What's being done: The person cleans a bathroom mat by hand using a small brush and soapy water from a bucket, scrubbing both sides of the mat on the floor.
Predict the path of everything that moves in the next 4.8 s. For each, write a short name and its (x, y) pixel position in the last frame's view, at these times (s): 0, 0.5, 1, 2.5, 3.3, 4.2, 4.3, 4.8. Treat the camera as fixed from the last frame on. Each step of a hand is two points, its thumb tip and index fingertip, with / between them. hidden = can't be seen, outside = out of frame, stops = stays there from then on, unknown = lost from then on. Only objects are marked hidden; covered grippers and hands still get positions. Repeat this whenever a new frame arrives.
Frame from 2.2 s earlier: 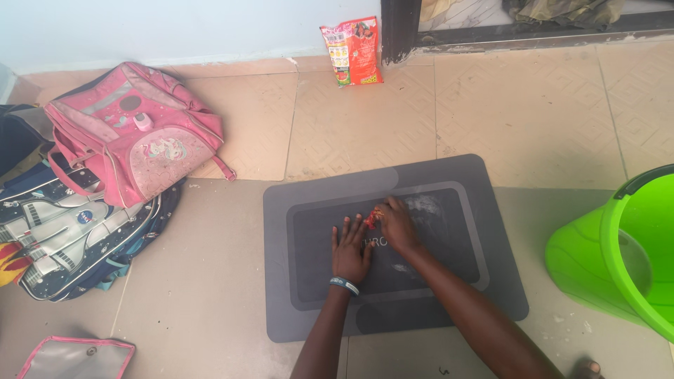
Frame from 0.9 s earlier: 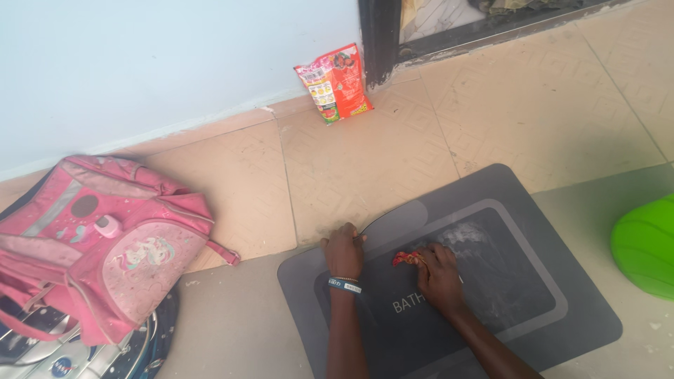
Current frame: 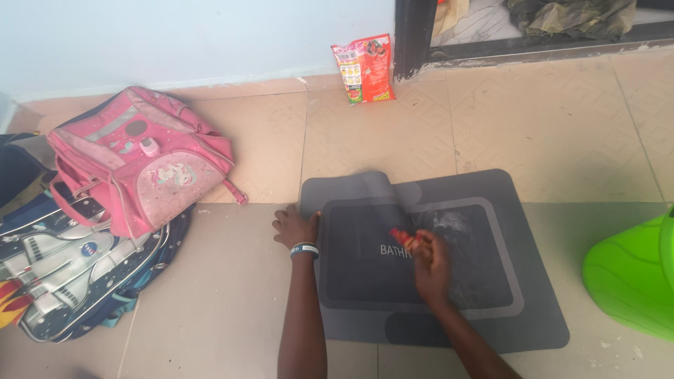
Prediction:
red-orange scrubber: (409, 241) (411, 235) (385, 269) (436, 253) (421, 256) (396, 250) (420, 260) (374, 248)
left hand: (318, 216)/(293, 211) (313, 225)/(298, 230) (334, 238)/(309, 226) (419, 278)/(402, 239) (416, 251)/(415, 245) (398, 253)/(388, 250) (422, 260)/(415, 259) (383, 247)/(370, 251)
right hand: (416, 246)/(418, 236) (422, 242)/(421, 236) (399, 276)/(396, 269) (442, 267)/(444, 256) (429, 260)/(420, 257) (423, 259)/(424, 264) (422, 261)/(431, 268) (416, 269)/(428, 264)

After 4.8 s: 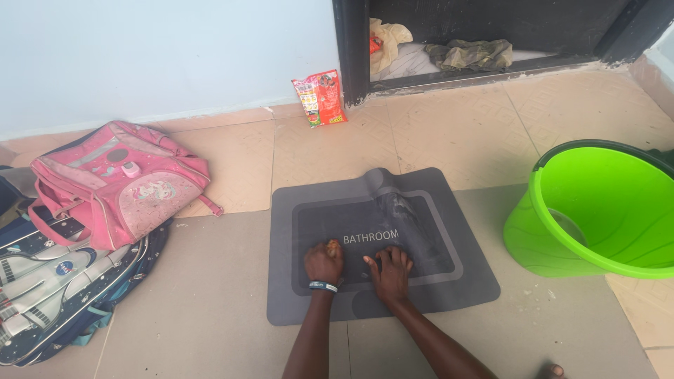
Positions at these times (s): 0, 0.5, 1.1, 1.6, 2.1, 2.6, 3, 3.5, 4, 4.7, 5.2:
red-orange scrubber: (332, 248) (322, 244) (339, 241) (337, 239) (346, 232) (336, 231) (338, 279) (346, 213) (346, 224) (365, 234) (357, 253)
left hand: (339, 247)/(328, 251) (327, 243)/(317, 246) (344, 240)/(333, 245) (341, 238)/(330, 242) (338, 231)/(340, 233) (325, 237)/(318, 228) (316, 238)/(319, 230) (328, 245)/(299, 221) (333, 238)/(299, 218) (344, 255)/(313, 228) (341, 262)/(316, 232)
right hand: (366, 259)/(377, 257) (366, 262)/(376, 260) (376, 270)/(379, 266) (374, 265)/(381, 265) (346, 240)/(345, 237) (345, 231)/(337, 221) (352, 287)/(340, 271) (357, 223)/(348, 207) (355, 230)/(345, 218) (372, 245)/(365, 232) (366, 259)/(357, 242)

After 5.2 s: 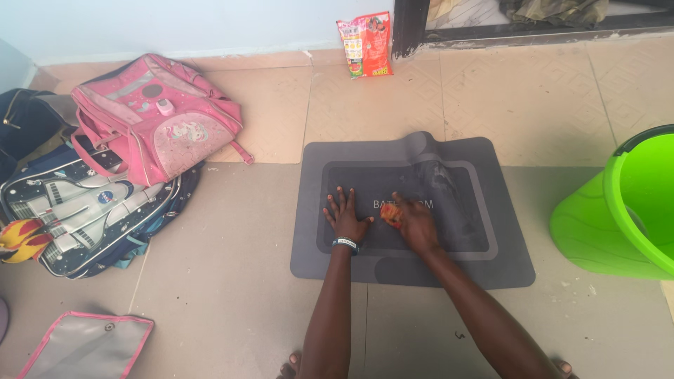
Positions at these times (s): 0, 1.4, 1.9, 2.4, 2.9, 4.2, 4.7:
grey bathroom mat with black underside: (406, 210) (408, 207) (405, 207) (404, 209) (407, 209) (443, 216) (420, 164)
red-orange scrubber: (391, 214) (355, 220) (345, 246) (347, 242) (348, 241) (427, 191) (461, 189)
left hand: (373, 221)/(350, 189) (309, 223)/(293, 216) (316, 226)/(303, 217) (305, 212)/(300, 220) (308, 214)/(304, 222) (383, 209)/(391, 198) (407, 222)/(421, 218)
right hand: (399, 221)/(392, 202) (364, 224)/(359, 212) (343, 255)/(342, 237) (352, 251)/(353, 229) (356, 251)/(354, 229) (406, 200)/(412, 193) (426, 100)/(419, 60)

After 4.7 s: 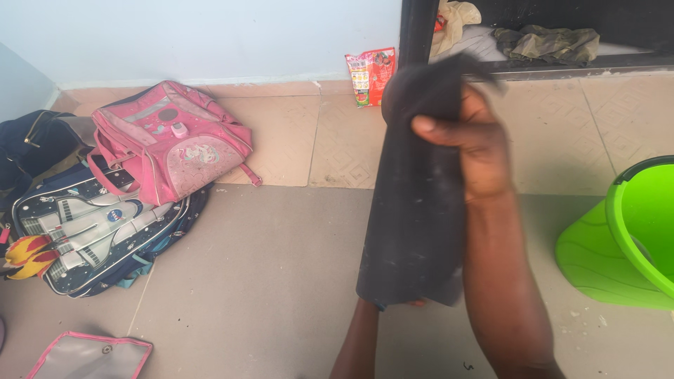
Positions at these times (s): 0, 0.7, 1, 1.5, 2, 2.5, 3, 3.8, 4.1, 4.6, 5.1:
grey bathroom mat with black underside: (419, 189) (406, 226) (408, 223) (425, 235) (423, 210) (403, 230) stops
red-orange scrubber: (460, 217) (506, 217) (525, 217) (537, 188) (566, 192) (503, 211) (429, 215) (622, 248) (632, 233) (655, 196) (395, 203)
left hand: (406, 248)/(420, 244) (297, 241)/(293, 230) (299, 231)/(292, 219) (304, 206)/(292, 183) (292, 217)/(293, 197) (349, 241)/(338, 227) (427, 228)/(429, 215) (597, 234)/(543, 203) (629, 239)/(582, 209) (567, 236)/(546, 225) (392, 201)/(402, 205)
right hand: (423, 129)/(417, 95) (497, 225)/(506, 212) (496, 229)/(502, 210) (508, 197)/(519, 170) (534, 202)/(552, 178) (490, 210)/(496, 194) (414, 203)/(419, 206) (605, 237)/(615, 234) (587, 249)/(582, 243) (637, 178)/(608, 183) (397, 194)/(397, 191)

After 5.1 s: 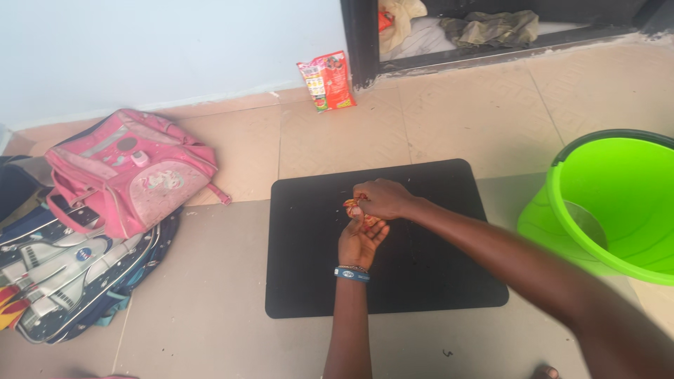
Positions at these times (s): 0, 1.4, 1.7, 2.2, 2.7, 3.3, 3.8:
red-orange scrubber: (360, 212) (350, 241) (346, 245) (338, 248) (336, 231) (335, 249) (313, 215)
left hand: (357, 210)/(369, 211) (335, 228)/(319, 216) (340, 218)/(309, 204) (333, 227)/(320, 206) (317, 219)/(300, 213) (310, 229)/(297, 219) (300, 233)/(282, 228)
right hand: (360, 202)/(361, 199) (362, 245)/(356, 231) (353, 247)/(345, 237) (349, 256)/(337, 245) (340, 238)/(334, 228) (342, 251)/(336, 240) (319, 220)/(315, 213)

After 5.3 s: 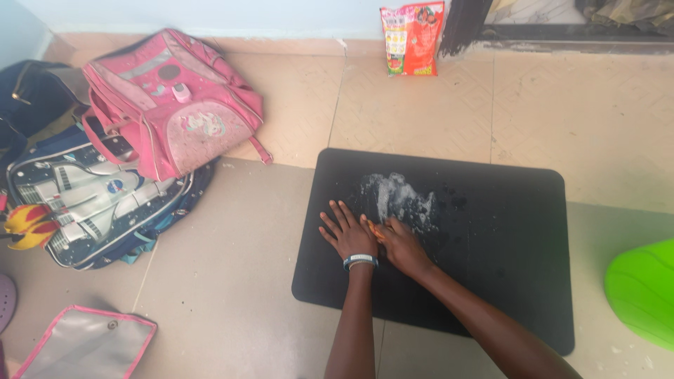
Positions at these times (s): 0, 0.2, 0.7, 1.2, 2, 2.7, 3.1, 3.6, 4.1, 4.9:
red-orange scrubber: (377, 231) (380, 202) (395, 212) (373, 178) (413, 159) (431, 181) (417, 199) (423, 171) (422, 179) (408, 165)
left hand: (362, 216)/(339, 203) (368, 215)/(343, 201) (386, 210)/(364, 192) (398, 204)/(366, 185) (386, 194)/(362, 182) stops
right hand: (384, 237)/(378, 226) (388, 202)/(382, 195) (406, 218)/(401, 205) (379, 180)/(375, 172) (416, 168)/(414, 155) (444, 190)/(433, 182) (421, 211)/(423, 198) (430, 177)/(429, 172) (429, 182)/(426, 175) (413, 167)/(409, 163)

